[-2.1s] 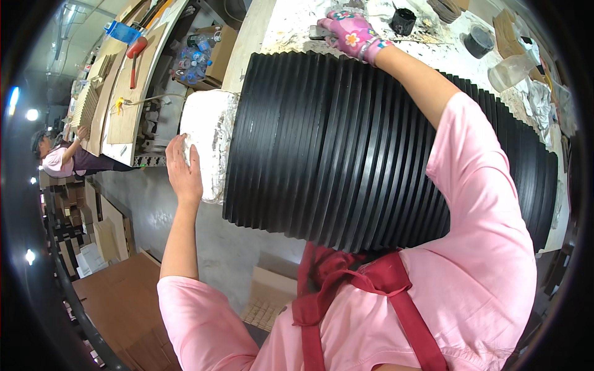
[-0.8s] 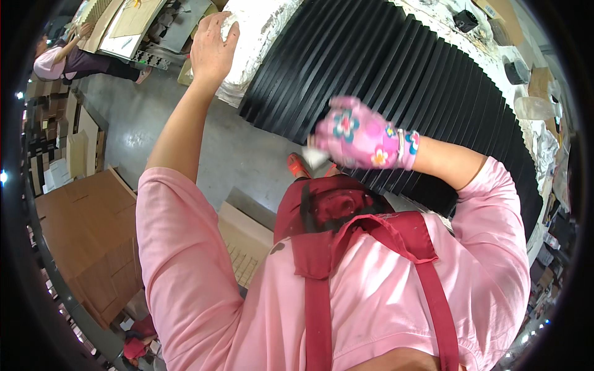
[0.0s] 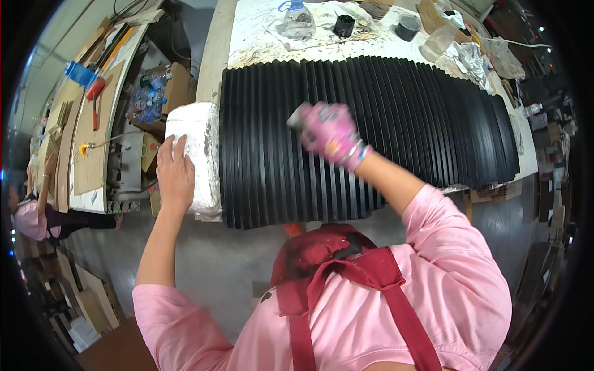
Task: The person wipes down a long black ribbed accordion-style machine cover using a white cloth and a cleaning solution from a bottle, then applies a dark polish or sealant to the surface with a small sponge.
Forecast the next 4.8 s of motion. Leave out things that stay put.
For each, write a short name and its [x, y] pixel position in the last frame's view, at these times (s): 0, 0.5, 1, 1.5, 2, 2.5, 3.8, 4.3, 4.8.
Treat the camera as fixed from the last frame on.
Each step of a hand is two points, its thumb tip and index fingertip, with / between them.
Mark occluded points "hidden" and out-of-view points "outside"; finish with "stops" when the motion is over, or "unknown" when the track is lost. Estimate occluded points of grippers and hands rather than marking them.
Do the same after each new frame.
small grey-black sponge: [298, 118] [282, 105] [327, 50] [372, 62] [337, 86] [296, 162] [385, 67] [358, 80] [368, 67]
right hand: [315, 118]/[318, 109] [299, 106]/[295, 94] [322, 62]/[322, 57] [372, 70]/[375, 65] [347, 96]/[348, 89] [316, 149]/[316, 136] [386, 79]/[391, 73] [367, 86]/[365, 77] [378, 85]/[377, 80]

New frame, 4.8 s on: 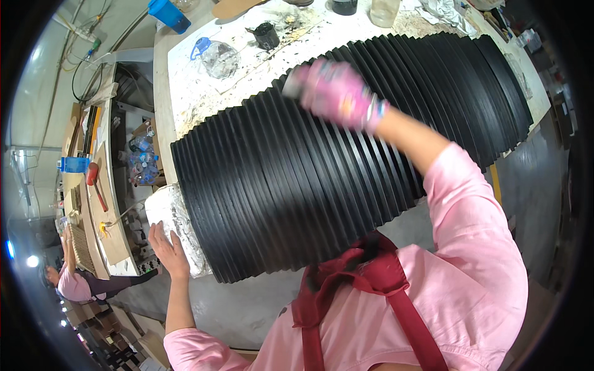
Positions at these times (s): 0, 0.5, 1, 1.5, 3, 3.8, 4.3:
small grey-black sponge: [292, 85] [334, 73] [344, 97] [319, 185] [366, 92] [321, 101] [341, 80]
right hand: [312, 101]/[310, 95] [333, 96]/[336, 88] [354, 111]/[353, 101] [336, 197]/[332, 187] [373, 127]/[372, 112] [334, 102]/[329, 85] [349, 99]/[343, 82]

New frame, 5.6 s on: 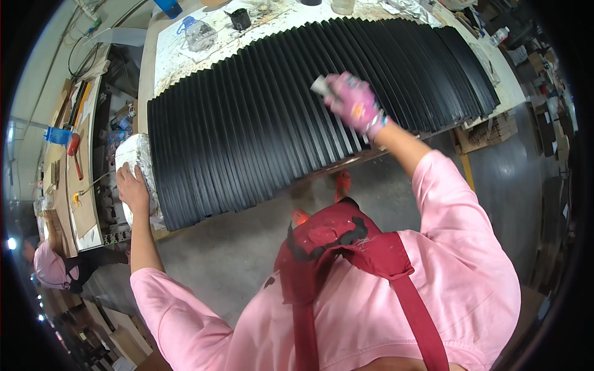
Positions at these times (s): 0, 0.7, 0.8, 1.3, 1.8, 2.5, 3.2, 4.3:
small grey-black sponge: [320, 86] [316, 52] [314, 51] [322, 48] [315, 41] [316, 27] [340, 18] [336, 140]
left hand: [135, 167]/[124, 163] [132, 177]/[121, 172] [132, 177]/[121, 172] [130, 180]/[120, 175] stops
right hand: [328, 100]/[330, 86] [326, 66]/[322, 52] [321, 61]/[322, 50] [331, 59]/[330, 48] [325, 45]/[325, 34] [321, 36]/[323, 32] [342, 31]/[343, 22] [352, 143]/[343, 121]

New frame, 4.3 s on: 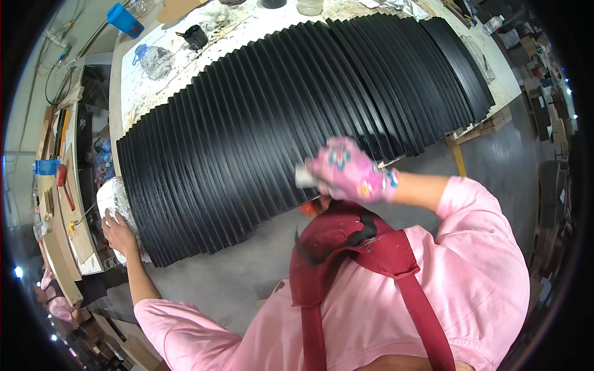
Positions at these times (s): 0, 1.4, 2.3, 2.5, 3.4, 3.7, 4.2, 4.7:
small grey-black sponge: [305, 175] [322, 126] [371, 55] [359, 85] outside outside outside [415, 57]
white cloth: [396, 6] [396, 6] [396, 6] [396, 6] [396, 6] outside outside [352, 32]
left hand: [116, 212]/[106, 210] [115, 213]/[105, 209] [160, 206]/[149, 198] [319, 192]/[321, 177] [366, 150]/[363, 128] [367, 137]/[366, 117] [368, 126]/[365, 106] [333, 58]/[323, 55]
right hand: [325, 175]/[313, 155] [337, 129]/[332, 107] [379, 67]/[371, 52] [374, 88]/[361, 71] outside outside outside [427, 50]/[385, 44]

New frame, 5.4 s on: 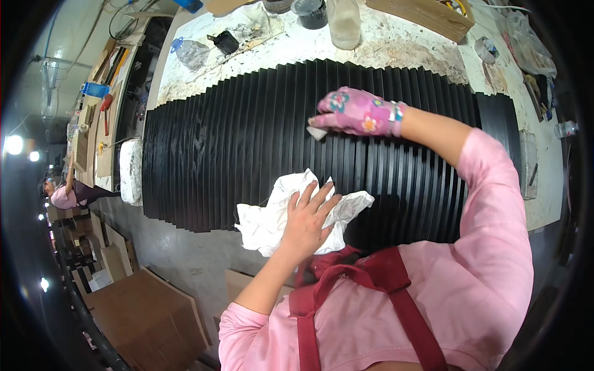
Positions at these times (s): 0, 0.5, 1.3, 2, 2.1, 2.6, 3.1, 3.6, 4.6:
small grey-black sponge: [317, 131] [316, 96] [334, 112] [310, 63] [315, 61] [234, 143] [342, 80] [372, 91] [323, 142]
white cloth: [290, 215] [293, 213] [293, 215] [279, 218] [274, 216] [271, 216] [247, 204] [220, 157] [229, 178]
left hand: [326, 224]/[338, 196] [333, 223]/[340, 196] [328, 225]/[339, 197] [298, 215]/[297, 196] [288, 214]/[285, 193] [300, 216]/[299, 192] [262, 194]/[245, 170] [203, 134]/[195, 116] [254, 154]/[261, 139]
right hand: [329, 122]/[312, 115] [328, 95]/[318, 91] [347, 102]/[332, 99] [321, 70]/[311, 51] [318, 70]/[314, 56] [246, 141]/[239, 127] [339, 84]/[340, 69] [369, 102]/[377, 86] [316, 153]/[331, 129]

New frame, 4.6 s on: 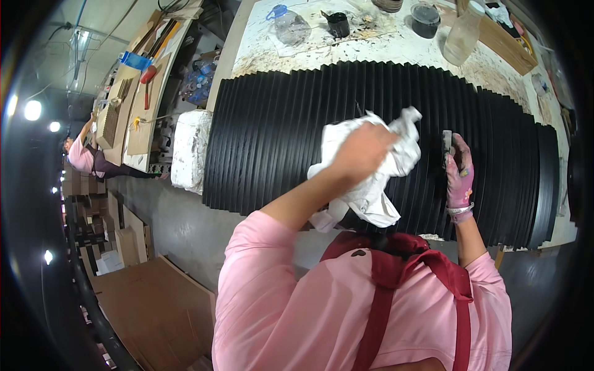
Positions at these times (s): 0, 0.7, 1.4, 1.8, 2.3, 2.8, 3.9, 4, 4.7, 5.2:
small grey-black sponge: [447, 147] [487, 157] [460, 113] [448, 95] [445, 180] [470, 160] [495, 94] [464, 120] [490, 88] [486, 130]
white cloth: [368, 170] [371, 119] [394, 110] [392, 110] [397, 111] [395, 109] [416, 114] [408, 112] stops
left hand: [381, 148]/[388, 133] [400, 111]/[399, 90] [418, 77]/[410, 72] [413, 76]/[407, 73] [421, 76]/[411, 77] [424, 74]/[415, 75] [451, 92]/[438, 85] [438, 91]/[425, 85] stops
right hand: [445, 155]/[452, 135] [486, 169]/[491, 153] [463, 126]/[469, 116] [453, 104]/[457, 95] [454, 176]/[456, 164] [475, 179]/[478, 162] [495, 104]/[497, 98] [471, 128]/[476, 117] [488, 99]/[490, 98] [488, 147]/[494, 135]

